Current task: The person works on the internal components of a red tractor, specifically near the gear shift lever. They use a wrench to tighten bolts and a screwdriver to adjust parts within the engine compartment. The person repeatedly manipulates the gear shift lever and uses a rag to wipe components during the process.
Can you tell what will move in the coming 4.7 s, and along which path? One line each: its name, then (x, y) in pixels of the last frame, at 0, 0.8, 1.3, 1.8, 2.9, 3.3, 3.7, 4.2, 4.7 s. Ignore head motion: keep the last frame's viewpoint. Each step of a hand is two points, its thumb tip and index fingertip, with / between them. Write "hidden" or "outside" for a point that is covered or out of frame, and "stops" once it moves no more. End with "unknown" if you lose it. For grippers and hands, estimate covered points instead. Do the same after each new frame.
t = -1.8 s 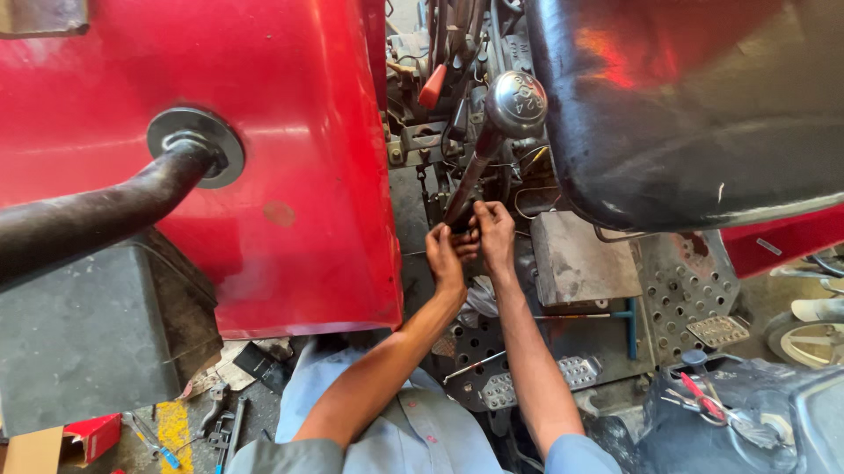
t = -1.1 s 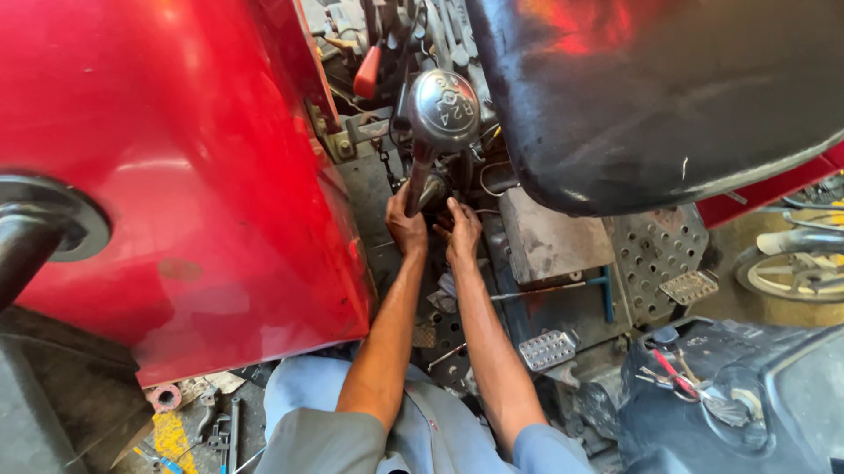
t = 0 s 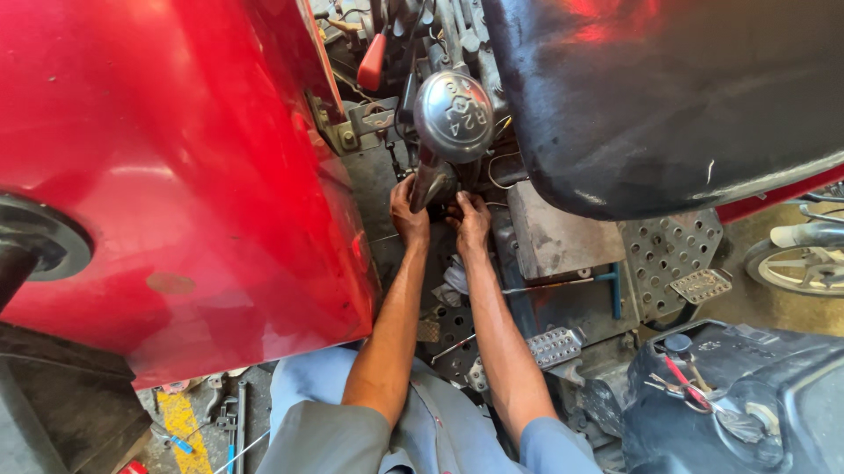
metal hose clamp ring: (440, 203) (446, 202) (444, 210) (434, 227) (483, 317) (483, 308) (469, 289) (461, 435) outside
left hand: (418, 187)/(414, 174) (439, 194)/(432, 178) (438, 219)/(420, 204) (422, 236)/(392, 204) (474, 361)/(494, 227) (475, 372)/(484, 245) (451, 348)/(421, 264) (462, 473)/(424, 426) outside
right hand: (460, 195)/(460, 195) (453, 209)/(460, 192) (459, 206)/(464, 188) (457, 231)/(458, 209) (503, 326)/(514, 290) (497, 321)/(520, 273) (517, 291)/(525, 223) (510, 452)/(555, 356) outside

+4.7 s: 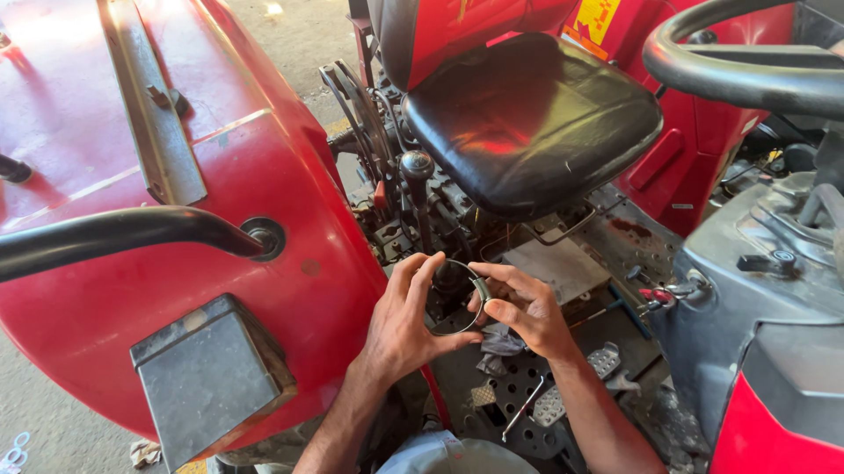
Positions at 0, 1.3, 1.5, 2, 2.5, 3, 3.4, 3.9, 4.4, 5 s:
metal hose clamp ring: (455, 296) (451, 324) (454, 323) (456, 318) (457, 315) (463, 307) (464, 298) (473, 298) stops
left hand: (474, 344)/(436, 251) (482, 363)/(454, 284) (481, 363)/(455, 284) (468, 356)/(459, 286) (470, 350)/(456, 285) (466, 328)/(458, 268) (469, 319)/(462, 264) (481, 314)/(470, 266) (486, 316)/(474, 267) (488, 317)/(478, 269)
right hand: (490, 304)/(475, 266) (490, 325)/(482, 304) (490, 326)/(483, 304) (486, 323)/(480, 302) (484, 318)/(478, 298) (486, 291)/(481, 306) (487, 288)/(488, 298) (486, 297)/(491, 303) (495, 289)/(502, 291) (499, 285)/(502, 300)

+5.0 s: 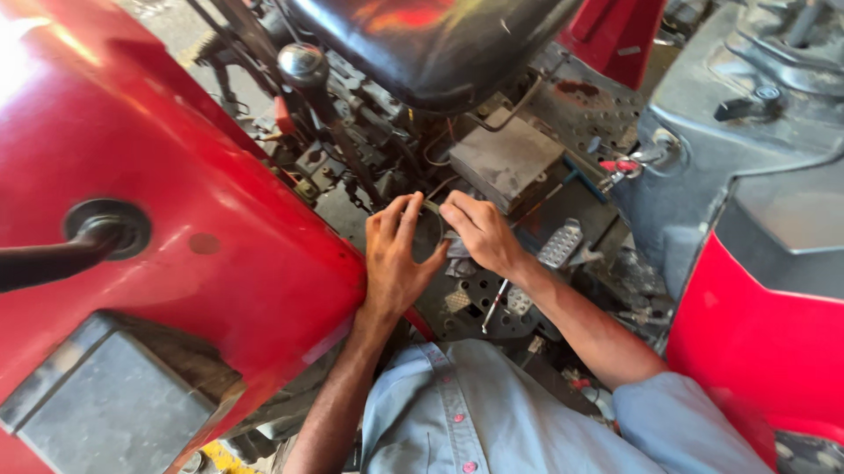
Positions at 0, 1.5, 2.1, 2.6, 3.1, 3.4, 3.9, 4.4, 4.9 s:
metal hose clamp ring: (426, 226) (419, 224) (418, 227) (421, 224) (411, 218) (409, 221) (411, 230) (403, 223) (439, 229)
silver ring wrench: (494, 304) (482, 294) (478, 275) (504, 243) (476, 251) (486, 234) (472, 230) (437, 253) (424, 281)
left hand: (443, 243)/(419, 194) (439, 240)/(413, 193) (440, 240)/(413, 196) (435, 241)/(419, 201) (427, 235)/(410, 192) (429, 237)/(406, 192) (435, 245)/(409, 196) (425, 233)/(393, 188) (440, 232)/(440, 212)
right hand: (448, 205)/(456, 220) (479, 267)/(480, 262) (469, 261)/(476, 257) (516, 250)/(508, 243) (480, 232)/(457, 213) (473, 245)/(461, 241) (476, 221)/(473, 215) (445, 252)/(442, 239) (416, 278)/(417, 265)

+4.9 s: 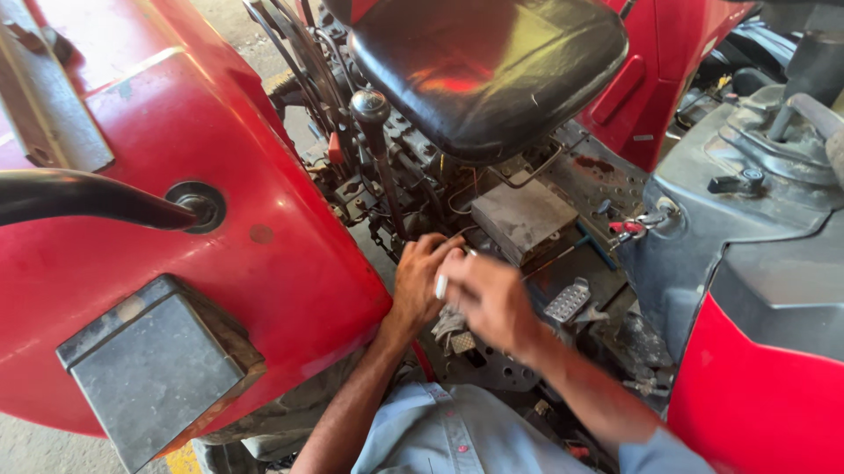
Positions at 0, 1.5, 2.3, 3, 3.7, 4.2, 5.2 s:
metal hose clamp ring: (458, 253) (471, 277) (467, 275) (445, 241) (473, 295) (440, 251) (438, 254)
silver ring wrench: (451, 271) (522, 203) (514, 221) (482, 261) (509, 216) (479, 255) (467, 272)
left hand: (458, 255)/(460, 239) (477, 258)/(478, 248) (472, 257)/(475, 251) (451, 230)/(454, 225) (481, 263)/(489, 279) (436, 219)/(446, 228) (467, 233)/(467, 253)
right hand: (436, 283)/(439, 272) (530, 178)/(524, 196) (504, 209)/(494, 218) (456, 274)/(459, 265) (515, 197)/(510, 213) (468, 273)/(463, 259) (446, 285)/(450, 274)

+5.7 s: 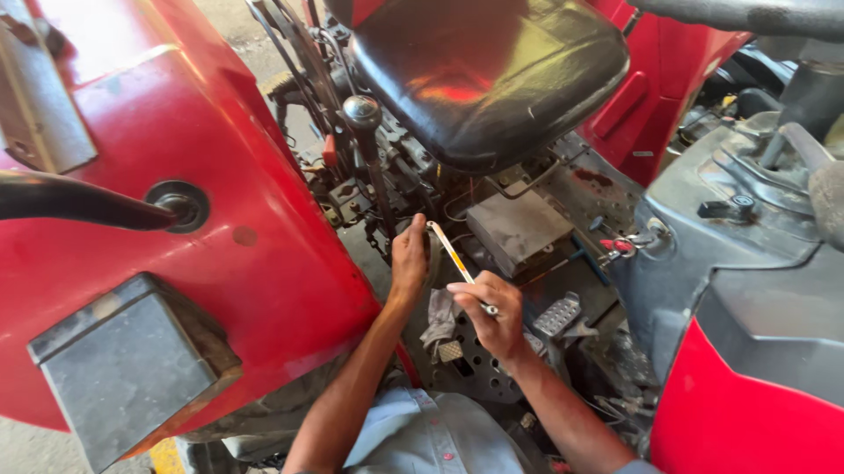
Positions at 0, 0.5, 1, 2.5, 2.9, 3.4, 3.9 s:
metal hose clamp ring: (430, 254) (445, 260) (468, 302) (372, 149) (370, 115) (392, 186) (413, 229)
silver ring wrench: (462, 267) (490, 227) (492, 239) (454, 308) (456, 304) (456, 304) hidden
left hand: (419, 216)/(431, 239) (420, 220)/(430, 247) (478, 266)/(469, 277) (375, 124)/(369, 106) (371, 94)/(366, 89) (338, 77)/(353, 89) (406, 242)/(389, 233)
right hand: (464, 292)/(460, 294) (535, 204)/(519, 218) (473, 217)/(476, 232) (443, 287)/(448, 274) (391, 136)/(388, 143) (398, 177)/(400, 158) (420, 221)/(426, 203)

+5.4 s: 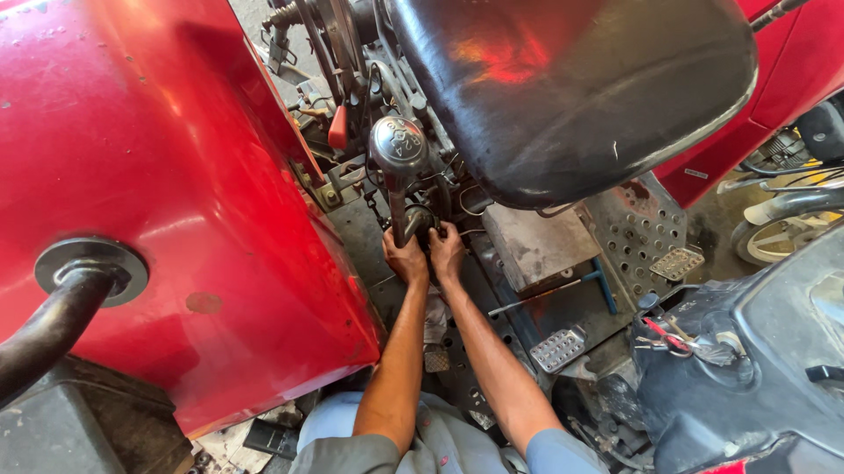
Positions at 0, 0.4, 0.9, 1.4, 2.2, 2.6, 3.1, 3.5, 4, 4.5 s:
left hand: (408, 228)/(397, 227) (404, 232)/(396, 226) (402, 235)/(395, 228) (394, 225)/(390, 219) (394, 220)/(393, 217) (398, 214)/(393, 212) (403, 212)/(399, 209) stops
right hand: (431, 229)/(438, 224) (431, 231)/(441, 220) (430, 231)/(432, 219) (431, 220)/(431, 218) (428, 216)/(429, 213) (428, 216)/(429, 212) stops

